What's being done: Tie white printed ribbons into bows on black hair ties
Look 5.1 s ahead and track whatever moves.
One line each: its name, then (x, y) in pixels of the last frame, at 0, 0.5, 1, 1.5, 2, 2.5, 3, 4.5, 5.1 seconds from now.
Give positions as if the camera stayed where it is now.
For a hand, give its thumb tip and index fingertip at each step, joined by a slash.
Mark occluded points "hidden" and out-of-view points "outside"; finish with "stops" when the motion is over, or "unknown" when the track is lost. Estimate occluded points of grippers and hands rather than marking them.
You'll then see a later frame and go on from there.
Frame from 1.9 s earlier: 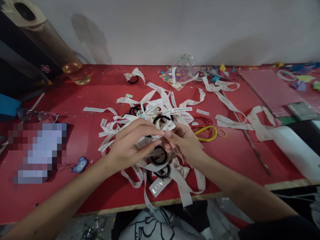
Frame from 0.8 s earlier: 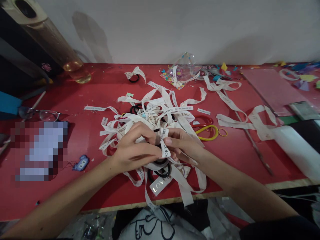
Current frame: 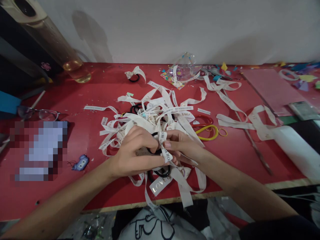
white printed ribbon: (164, 145) (164, 133) (161, 131) (160, 129) (155, 133) (152, 132) (152, 134) (165, 135) (171, 139)
black hair tie: (156, 141) (162, 125) (159, 126) (155, 124) hidden hidden hidden hidden hidden
left hand: (170, 158)/(159, 155) (165, 147)/(156, 145) (157, 136)/(150, 141) (155, 131)/(147, 139) (159, 135)/(149, 140) (156, 130)/(145, 135) (154, 130)/(143, 138) (161, 143)/(159, 147) (165, 143)/(162, 152)
right hand: (161, 144)/(166, 148) (162, 133)/(168, 138) (160, 136)/(161, 140) (159, 136)/(160, 140) (158, 133)/(160, 139) (159, 139)/(153, 137) (158, 145)/(149, 141) (169, 132)/(165, 129) (176, 135)/(164, 134)

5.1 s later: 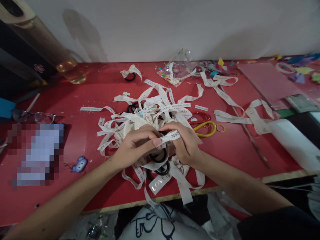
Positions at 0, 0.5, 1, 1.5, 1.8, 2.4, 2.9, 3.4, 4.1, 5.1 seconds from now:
white printed ribbon: (168, 137) (164, 137) (162, 135) (161, 136) (158, 137) (157, 132) (154, 126) (154, 125) (160, 130) (157, 138)
black hair tie: hidden hidden hidden hidden (156, 131) (154, 126) (151, 121) hidden hidden hidden
left hand: (161, 142)/(159, 150) (160, 145)/(153, 153) (158, 139)/(153, 148) (156, 140)/(150, 148) (156, 139)/(146, 148) (153, 134)/(146, 139) (152, 132)/(148, 126) (150, 130)/(148, 126) (159, 140)/(156, 131) (154, 133)/(154, 137)
right hand: (172, 133)/(160, 132) (166, 133)/(160, 133) (166, 131)/(159, 132) (165, 133)/(160, 134) (163, 136)/(158, 134) (161, 133)/(164, 132) (160, 130)/(156, 133) (160, 135)/(147, 131) (164, 127)/(162, 126) (158, 135)/(160, 137)

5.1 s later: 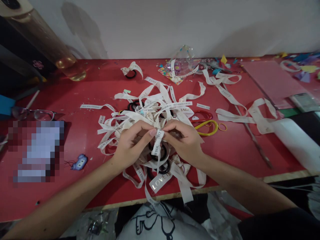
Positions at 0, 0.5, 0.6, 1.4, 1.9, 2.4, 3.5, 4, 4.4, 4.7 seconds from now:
white printed ribbon: (158, 137) (156, 128) (156, 128) (158, 122) (158, 122) (159, 123) (160, 124) (161, 127) (160, 128) (158, 132)
left hand: (156, 131)/(155, 136) (148, 122)/(149, 127) (147, 121)/(148, 126) (156, 127)/(154, 126) (161, 131)/(156, 134) (152, 125)/(150, 130) (158, 132)/(155, 121) (157, 130)/(152, 122) (162, 134)/(156, 125) (153, 124)/(152, 128)
right hand: (159, 134)/(161, 135) (167, 128)/(167, 126) (164, 132)/(165, 133) (159, 128)/(162, 132) (161, 128)/(161, 134) (164, 127)/(167, 135) (160, 128)/(162, 134) (161, 128)/(162, 132) (159, 127)/(162, 128) (160, 125)/(163, 127)

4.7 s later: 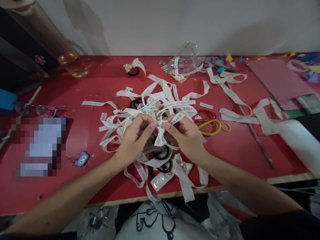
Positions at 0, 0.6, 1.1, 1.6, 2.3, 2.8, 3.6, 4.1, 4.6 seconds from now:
white printed ribbon: (161, 130) (161, 128) (162, 129) (162, 131) (162, 129) (162, 128) (159, 121) (157, 120) (157, 119)
left hand: (156, 122)/(155, 126) (158, 125)/(155, 127) (157, 122)/(155, 127) (159, 122)/(154, 128) (166, 132)/(159, 127) (160, 123)/(156, 130) (160, 124)/(154, 125) (155, 122)/(151, 121) (158, 126)/(150, 118)
right hand: (163, 123)/(166, 125) (162, 125)/(165, 124) (159, 128)/(167, 128) (158, 130)/(165, 130) (162, 125)/(165, 130) (158, 129)/(164, 128) (162, 126)/(163, 120) (158, 131)/(163, 130) (158, 131)/(164, 131)

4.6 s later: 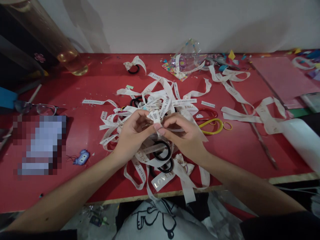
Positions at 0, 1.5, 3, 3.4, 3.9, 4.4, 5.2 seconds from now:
white printed ribbon: (158, 117) (155, 120) (157, 121) (157, 122) (159, 127) stops
left hand: (159, 125)/(150, 117) (156, 119)/(150, 117) (159, 123)/(153, 118) (158, 122)/(155, 118) (160, 124)/(157, 127) (163, 126)/(155, 129) (165, 128)/(160, 128)
right hand: (159, 130)/(165, 130) (164, 131)/(159, 133) (161, 134)/(163, 136) (159, 133)/(164, 136) (162, 131)/(164, 129) (166, 126)/(167, 129) (169, 122)/(166, 127)

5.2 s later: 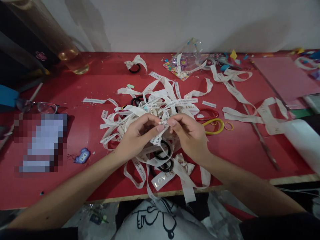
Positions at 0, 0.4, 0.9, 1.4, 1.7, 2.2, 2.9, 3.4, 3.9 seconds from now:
white printed ribbon: (162, 128) (162, 128) (163, 128) (161, 126) (161, 125) (169, 119) (166, 121) (163, 123) (164, 124)
left hand: (166, 127)/(161, 127) (161, 123)/(159, 127) (161, 122)/(158, 127) (159, 120)/(156, 127) (157, 118)/(155, 127) (163, 130)/(161, 132) (163, 130)/(157, 127) (159, 130)/(160, 123) (163, 131)/(164, 125)
right hand: (169, 122)/(167, 126) (165, 124)/(168, 129) (169, 122)/(167, 126) (161, 130)/(162, 121) (158, 131)/(160, 121) (170, 117)/(173, 115) (169, 123)/(172, 126) (170, 126)/(167, 122) (168, 127)/(171, 128)

